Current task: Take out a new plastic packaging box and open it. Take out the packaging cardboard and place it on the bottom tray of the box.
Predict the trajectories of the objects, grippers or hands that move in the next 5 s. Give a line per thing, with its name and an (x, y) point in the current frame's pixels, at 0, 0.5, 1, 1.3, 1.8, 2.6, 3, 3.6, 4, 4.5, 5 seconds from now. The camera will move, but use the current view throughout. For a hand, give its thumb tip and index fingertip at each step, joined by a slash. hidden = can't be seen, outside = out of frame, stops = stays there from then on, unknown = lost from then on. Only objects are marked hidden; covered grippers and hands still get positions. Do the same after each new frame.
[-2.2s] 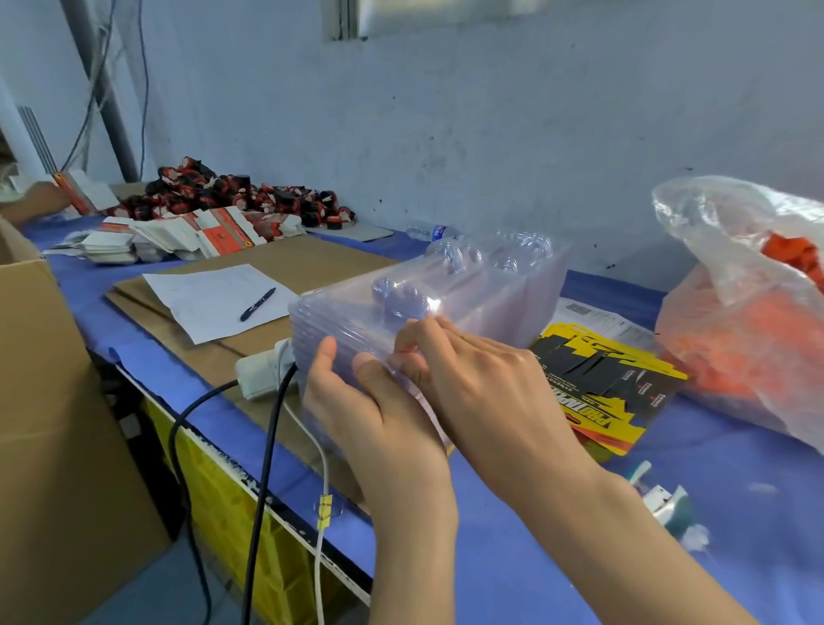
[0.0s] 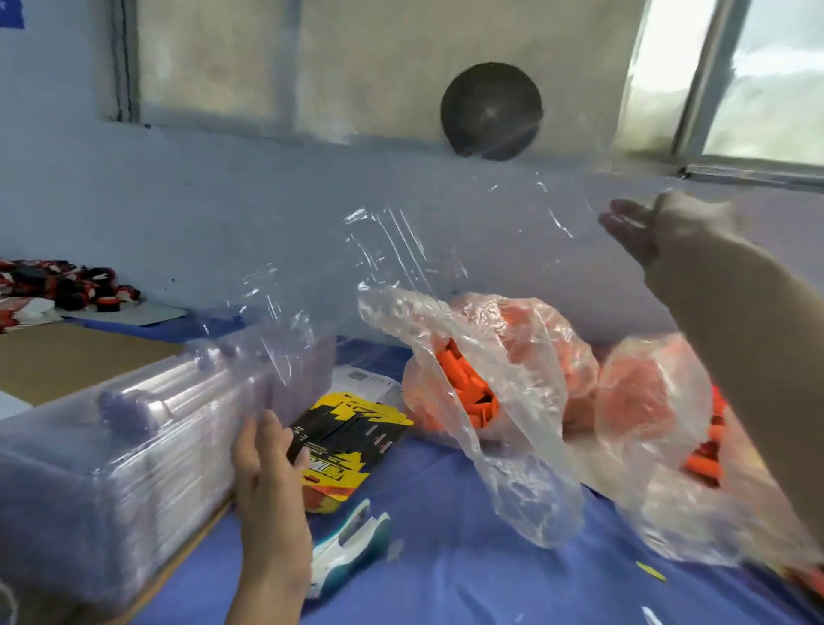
clear plastic clamshell box: hidden (593, 492) (583, 597) (569, 606) (580, 561) (676, 477) (644, 608) outside stops
black and yellow packaging card: (345, 445) (345, 445) (345, 445) (345, 445) (345, 445) (345, 445) (345, 445) (345, 445) (345, 445) (345, 445) (368, 445)
left hand: (261, 414)/(260, 404) (400, 474)/(405, 478) (366, 568)/(374, 557) (369, 574)/(374, 575) (438, 385)/(474, 387) (591, 419)/(565, 384) (528, 514)/(558, 481) outside/(593, 594) (507, 544)/(512, 518) (352, 483)/(343, 466) (336, 431)/(317, 444)

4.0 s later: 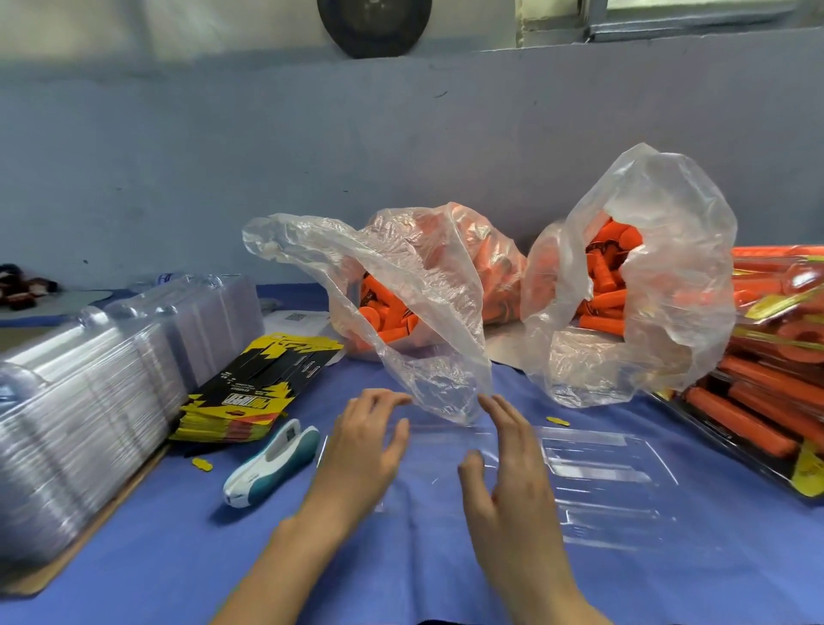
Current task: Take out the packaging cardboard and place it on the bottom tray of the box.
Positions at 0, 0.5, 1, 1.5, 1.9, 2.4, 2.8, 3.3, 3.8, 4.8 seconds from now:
black and yellow packaging card: (257, 380) (257, 380) (275, 369) (274, 370) (268, 363) (251, 370) (188, 340) hidden hidden (426, 418)
black and yellow packaging card: hidden hidden hidden hidden hidden hidden (274, 357) hidden hidden (281, 387)
left hand: (403, 423)/(409, 401) (271, 407)/(264, 396) (223, 361)/(214, 378) (251, 380)/(245, 390) (256, 387)/(247, 374) (224, 363)/(230, 361) (113, 336)/(122, 336) unknown
right hand: (468, 453)/(472, 394) (458, 428)/(448, 387) (469, 419)/(465, 377) (421, 414)/(410, 374) (267, 416)/(255, 377) (264, 414)/(260, 403) (309, 378)/(301, 373) unknown

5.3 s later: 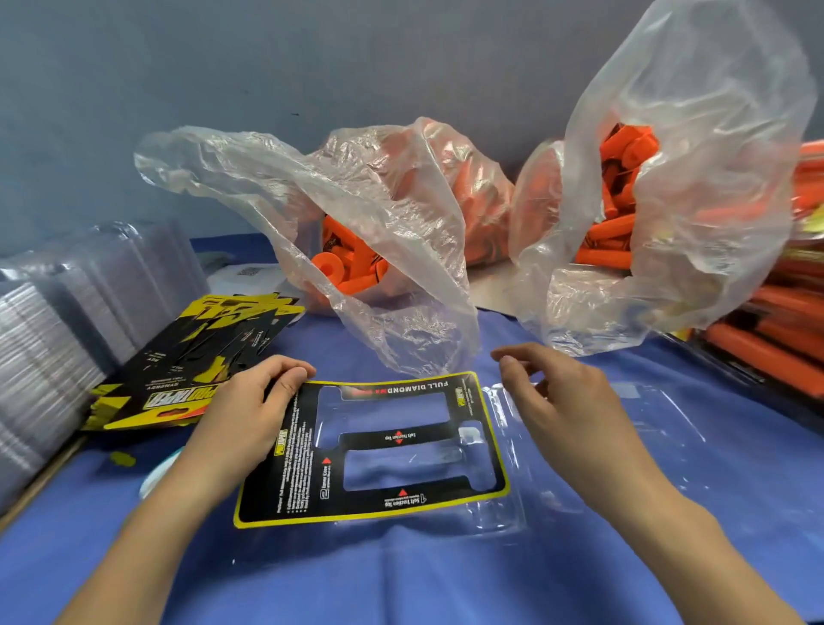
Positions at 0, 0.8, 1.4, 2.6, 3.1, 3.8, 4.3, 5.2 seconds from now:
black and yellow packaging card: (380, 447) (379, 471) (388, 472) (383, 481) (386, 478) (417, 472) stops
left hand: (300, 369)/(312, 378) (303, 389)/(303, 401) (318, 439)/(329, 408) (221, 394)/(243, 416) (268, 430)/(264, 479) (299, 416)/(297, 455) (288, 529)/(283, 461) (278, 488)/(279, 441)
right hand: (506, 359)/(489, 363) (464, 408)/(448, 379) (511, 390)/(485, 368) (469, 400)/(445, 379) (470, 398)/(448, 382) (514, 398)/(498, 404) (519, 402)/(503, 403) (512, 396)/(494, 396)

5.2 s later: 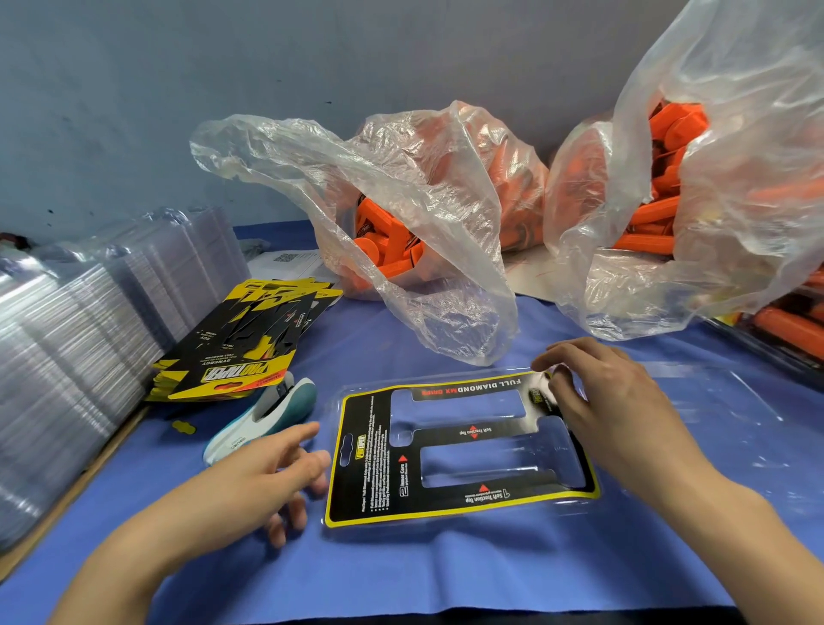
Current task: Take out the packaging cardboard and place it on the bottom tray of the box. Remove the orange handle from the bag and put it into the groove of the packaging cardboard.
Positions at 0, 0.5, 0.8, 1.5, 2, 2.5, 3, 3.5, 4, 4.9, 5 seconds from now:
orange handle grip: hidden hidden hidden hidden hidden hidden hidden (371, 258) (381, 179) (485, 283) (483, 287)
left hand: (329, 457)/(326, 415) (335, 424)/(336, 400) (342, 430)/(342, 404) (319, 355)/(327, 392) (381, 306)/(383, 342) (389, 243)/(390, 250) (371, 254)/(366, 251) (359, 254)/(353, 250) (365, 138)/(377, 137) (466, 269)/(448, 270) (436, 265)/(423, 274)
right hand: (555, 375)/(536, 375) (566, 384)/(550, 390) (558, 386)/(533, 389) (551, 340)/(526, 336) (497, 312)/(472, 304) (501, 301)/(482, 300) (508, 279)/(498, 293) (523, 261)/(508, 265) (510, 257)/(508, 225) (488, 305)/(475, 273) (489, 306)/(488, 263)

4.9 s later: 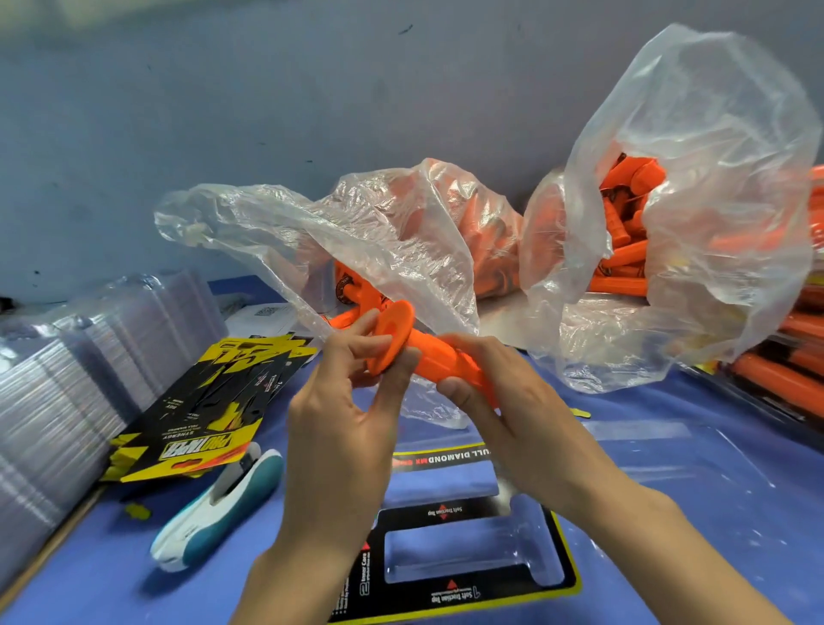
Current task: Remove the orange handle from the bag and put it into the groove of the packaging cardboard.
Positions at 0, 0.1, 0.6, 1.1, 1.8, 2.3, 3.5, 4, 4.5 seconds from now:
orange handle grip: (438, 358) (435, 363) (417, 369) (448, 381) (423, 383) (403, 403) (428, 475) (427, 486) (425, 482)
left hand: (414, 347)/(398, 347) (385, 342)/(375, 349) (350, 359)/(368, 386) (409, 384)/(405, 374) (354, 369)/(369, 395) (360, 395)/(388, 409) (365, 449)/(346, 494) (369, 463)/(344, 501) (357, 442)/(325, 499)
right hand: (442, 381)/(431, 343) (441, 384)/(441, 336) (445, 377)/(455, 325) (465, 418)/(465, 379) (448, 402)/(461, 356) (394, 442)/(404, 386) (465, 485)/(461, 447) (460, 491)/(458, 452) (477, 450)/(465, 433)

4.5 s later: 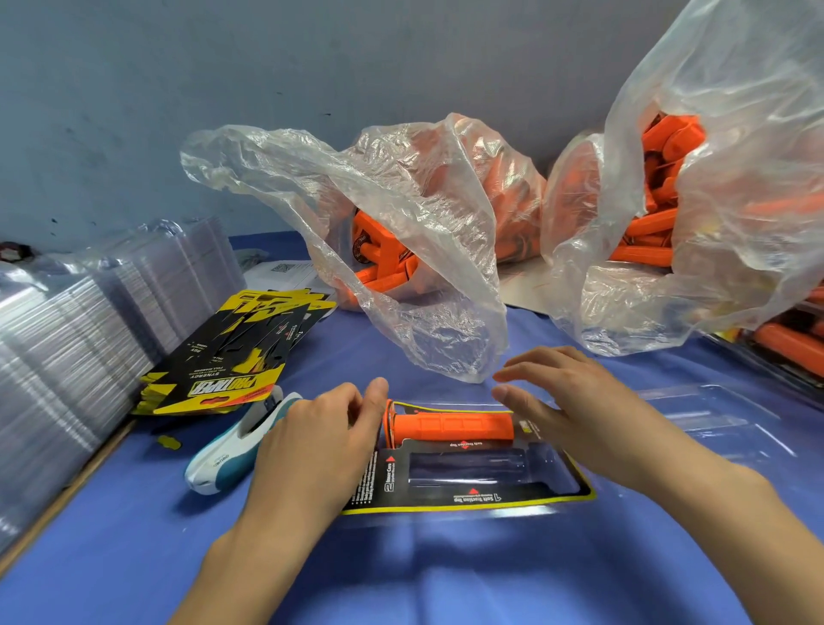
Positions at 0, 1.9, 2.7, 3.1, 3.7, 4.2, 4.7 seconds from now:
orange handle grip: hidden (660, 190) (435, 315) (399, 337) (418, 317) (460, 327) (489, 410)
left hand: (384, 381)/(351, 434) (684, 150)/(640, 155) unknown
right hand: (501, 393)/(485, 382) (703, 271)/(701, 249) (444, 317)/(439, 313) (455, 334)/(437, 364) (439, 331)/(440, 269) (531, 322)/(515, 306) (563, 405)/(532, 396)

